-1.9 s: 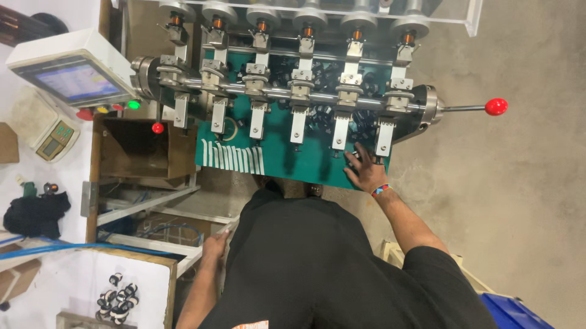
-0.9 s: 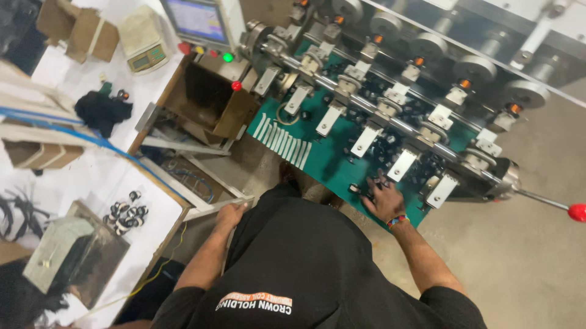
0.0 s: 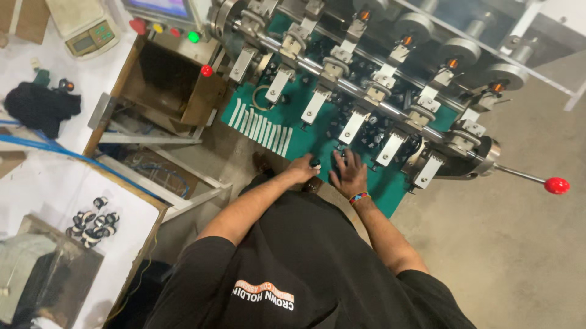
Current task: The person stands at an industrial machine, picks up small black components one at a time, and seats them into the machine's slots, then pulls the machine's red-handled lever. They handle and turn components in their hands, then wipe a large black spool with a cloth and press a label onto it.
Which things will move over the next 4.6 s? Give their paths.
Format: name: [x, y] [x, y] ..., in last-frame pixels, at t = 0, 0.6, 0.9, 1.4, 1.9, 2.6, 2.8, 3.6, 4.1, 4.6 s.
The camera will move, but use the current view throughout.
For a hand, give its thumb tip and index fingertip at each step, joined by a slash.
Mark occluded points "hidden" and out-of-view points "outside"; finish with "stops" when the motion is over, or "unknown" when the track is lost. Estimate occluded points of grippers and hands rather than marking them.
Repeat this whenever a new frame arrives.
handful of black taped coils: [339, 164] [335, 159] [336, 150] [207, 176] [76, 231] hidden hidden hidden hidden hidden
black cloth: [41, 107] [41, 107] [41, 107] [41, 107] [41, 107] [23, 96] [32, 95] [67, 82] [114, 91] [12, 208]
left hand: [322, 169]/[316, 154] [296, 163]/[294, 161] [248, 179]/[249, 180] [219, 192]/[221, 189] [177, 215]/[182, 207] [31, 94]/[17, 94] [65, 106]/[51, 104] [36, 79]/[63, 83] [48, 79]/[48, 73] outside
right hand: [329, 172]/[333, 149] [329, 166]/[330, 154] [332, 149]/[334, 140] [208, 169]/[206, 172] [112, 234]/[95, 224] [178, 124]/[181, 119] [135, 89]/[132, 84] [70, 90]/[64, 92] [132, 95]/[126, 98] [22, 46]/outside

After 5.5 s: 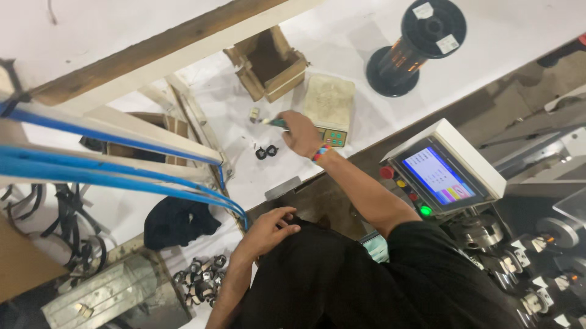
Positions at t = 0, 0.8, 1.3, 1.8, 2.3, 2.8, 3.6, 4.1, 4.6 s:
green-handled cutter: [277, 122] [418, 34] [488, 51] [545, 71] outside [542, 64] [389, 93] [359, 49] [350, 42]
large black spool: [411, 51] [418, 53] [446, 54] [479, 60] [517, 68] [426, 55] [337, 78] [333, 76] [330, 75]
shallow cardboard scrap tray with green edges: hidden hidden hidden hidden [355, 101] [341, 96] [352, 93] stops
left hand: [297, 230]/[294, 211] [317, 224]/[317, 200] unknown
right hand: [286, 132]/[280, 117] [412, 56]/[427, 44] [459, 74]/[489, 59] [556, 89]/[584, 75] [558, 100]/[577, 89] [480, 87]/[508, 62] [375, 100]/[399, 72] [355, 75]/[360, 46] [351, 68]/[354, 39]

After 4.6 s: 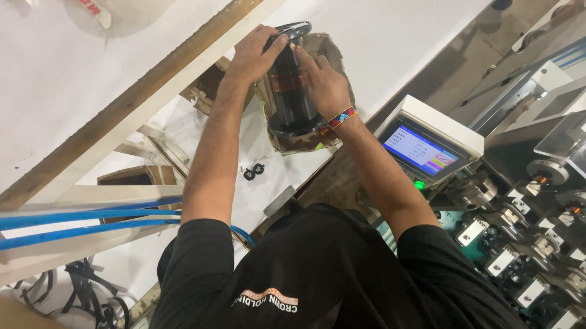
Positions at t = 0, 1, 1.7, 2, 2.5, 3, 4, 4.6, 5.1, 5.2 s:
green-handled cutter: [295, 51] [305, 117] [282, 53] [288, 81] [331, 122] [376, 96] [371, 124] [376, 136] [372, 122] [370, 125]
large black spool: [290, 82] [281, 79] [280, 83] [275, 80] [294, 92] [288, 68] [317, 123] [330, 88] [332, 79] [331, 88]
left hand: [283, 38]/[277, 39] [266, 37]/[261, 38] [264, 37]/[265, 44] [255, 36]/[256, 33] [295, 61]/[281, 49] [257, 75]/[244, 75] [309, 159]/[292, 144] [279, 73]/[299, 53] [321, 110]/[322, 120] [295, 81]/[302, 97]
right hand: [305, 72]/[299, 46] [314, 132]/[304, 109] [297, 74]/[283, 47] [301, 103]/[289, 75] [334, 136]/[333, 112] [359, 105]/[372, 92] [356, 148]/[358, 129] [377, 140]/[372, 125] [365, 130]/[367, 109] [362, 135]/[361, 113]

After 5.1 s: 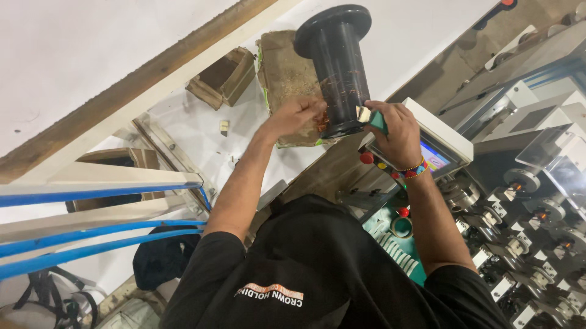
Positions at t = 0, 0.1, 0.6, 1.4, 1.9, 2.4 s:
green-handled cutter: [375, 120] [372, 123] [436, 141] [368, 120] [377, 112] [377, 106]
large black spool: [339, 73] [337, 82] [343, 114] [320, 64] [334, 59] [318, 63]
left hand: [320, 104]/[318, 114] [297, 72]/[302, 89] [320, 73]/[321, 74] [314, 86]/[314, 72] [327, 99]/[327, 83] [301, 82]/[324, 81]
right hand: [366, 127]/[371, 106] [362, 132]/[365, 110] [399, 159]/[406, 138] [356, 127]/[362, 111] [357, 121]/[365, 103] [354, 112]/[358, 101]

